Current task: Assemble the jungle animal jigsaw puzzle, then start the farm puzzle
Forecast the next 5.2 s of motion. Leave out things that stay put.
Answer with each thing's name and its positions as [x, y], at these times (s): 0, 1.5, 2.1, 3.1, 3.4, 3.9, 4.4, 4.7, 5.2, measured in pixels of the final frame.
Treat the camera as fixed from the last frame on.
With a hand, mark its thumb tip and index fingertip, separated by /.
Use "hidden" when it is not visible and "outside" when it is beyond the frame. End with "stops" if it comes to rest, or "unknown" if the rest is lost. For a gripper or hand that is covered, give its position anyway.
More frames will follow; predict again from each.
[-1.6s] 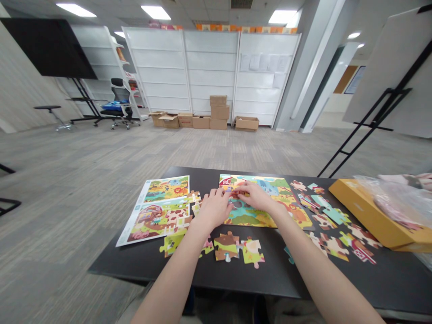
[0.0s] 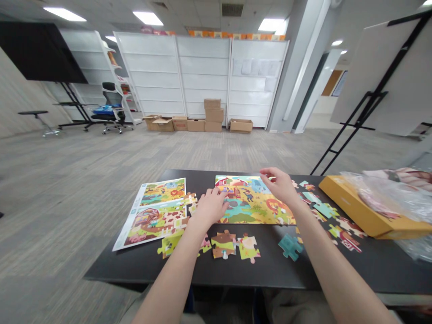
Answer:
red barn window puzzle piece: [350, 242] [343, 221] [231, 191] [232, 182] [230, 181] [233, 178] [229, 179] [238, 177] [238, 184]
left hand: [227, 203]/[226, 194] [220, 200]/[220, 193] [228, 190]/[225, 195] [225, 204]/[224, 198] [225, 204]/[224, 199] [225, 203]/[224, 199] [223, 197]/[222, 190] [218, 198]/[218, 195] [219, 200]/[219, 198]
right hand: [262, 176]/[259, 175] [330, 214]/[330, 213] [237, 191]/[243, 194] [235, 180]/[238, 178] [233, 180]/[235, 178] [238, 176]/[239, 174] [235, 186]/[226, 173] [247, 180]/[234, 173] [251, 184]/[242, 184]

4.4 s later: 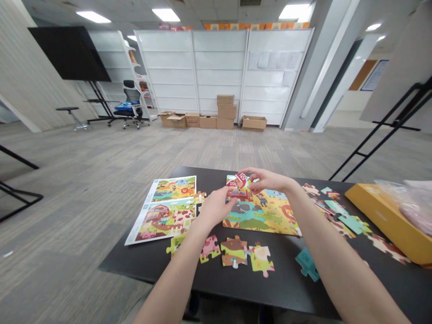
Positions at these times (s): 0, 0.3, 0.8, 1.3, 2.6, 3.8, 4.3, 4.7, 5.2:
red barn window puzzle piece: [242, 181] [252, 179] [252, 186] [254, 188] [257, 191] [258, 192] [255, 185] [245, 181] [247, 182]
left hand: [235, 199]/[234, 192] [230, 200]/[230, 196] [231, 202]/[230, 200] stops
right hand: [249, 189]/[239, 174] [262, 183]/[247, 173] [265, 187]/[256, 186] [262, 192]/[260, 191] [254, 199]/[261, 193] [260, 199]/[256, 191] [256, 186]/[254, 182] [248, 180]/[243, 178] [249, 183]/[246, 179]

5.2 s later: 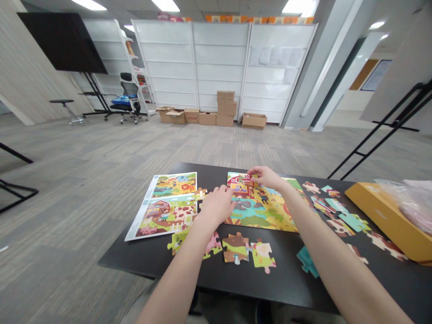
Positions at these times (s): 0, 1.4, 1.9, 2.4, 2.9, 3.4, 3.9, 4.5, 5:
red barn window puzzle piece: [248, 179] [262, 184] [257, 184] stops
right hand: [250, 180]/[247, 176] [269, 185]/[267, 183] [265, 189]/[264, 184] [268, 196]/[266, 186] [267, 192]/[264, 183] [267, 192]/[261, 184] [266, 192]/[258, 183] stops

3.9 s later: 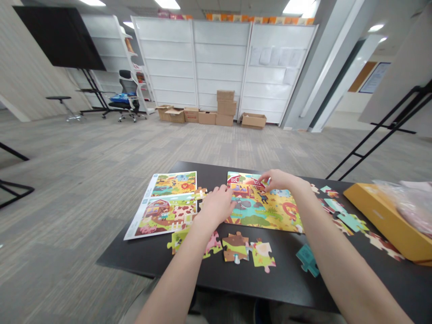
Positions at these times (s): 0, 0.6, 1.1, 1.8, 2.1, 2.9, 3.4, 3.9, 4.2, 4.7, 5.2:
pale blue sky and roof puzzle piece: [329, 192] [329, 192] [329, 192] [329, 192] [329, 192] [327, 191] [326, 191] [330, 189] [332, 188] [265, 170] [243, 174]
right hand: [266, 192]/[258, 183] [266, 191]/[257, 184] [265, 190]/[256, 186] [266, 190]/[257, 186] [266, 191]/[258, 184] [294, 177]/[290, 178] [327, 194]/[330, 192] unknown

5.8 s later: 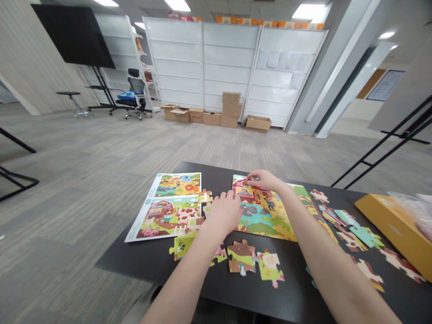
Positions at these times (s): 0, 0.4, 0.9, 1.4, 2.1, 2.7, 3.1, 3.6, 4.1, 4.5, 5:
pale blue sky and roof puzzle piece: [249, 180] [247, 180] [247, 180] [246, 180] [263, 181] [264, 181] [264, 181] [265, 178] [262, 179] stops
right hand: [248, 184]/[246, 180] [247, 180]/[245, 181] [247, 182]/[246, 179] [248, 182]/[245, 179] [263, 186]/[260, 180] [267, 193]/[261, 181] [267, 191]/[261, 181] [264, 181]/[263, 176] [261, 181]/[261, 178] [258, 182]/[258, 180] [266, 183]/[266, 180]

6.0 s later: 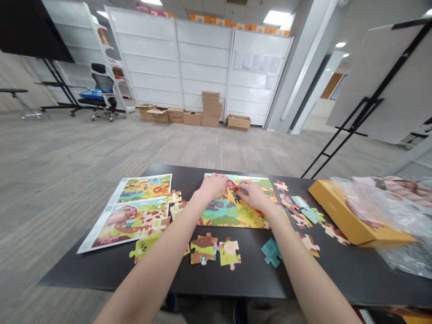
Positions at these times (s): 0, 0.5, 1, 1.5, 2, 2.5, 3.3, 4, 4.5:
red and pink striped puzzle piece: [291, 204] [291, 204] [291, 204] [291, 204] [291, 204] [291, 204] [272, 184] [223, 199] [222, 196]
left hand: [224, 184]/[228, 180] [226, 186]/[230, 182] [226, 186]/[230, 183] [225, 186]/[230, 183] [222, 177]/[226, 173] [201, 190]/[204, 188] [195, 190]/[198, 188] [218, 195]/[220, 189] [220, 200]/[220, 192]
right hand: [237, 191]/[233, 190] [237, 190]/[235, 189] [236, 188]/[233, 187] [237, 188]/[231, 184] [237, 189]/[232, 184] [281, 180]/[281, 181] [266, 181]/[274, 188] [228, 197]/[231, 198] [228, 194]/[227, 190]

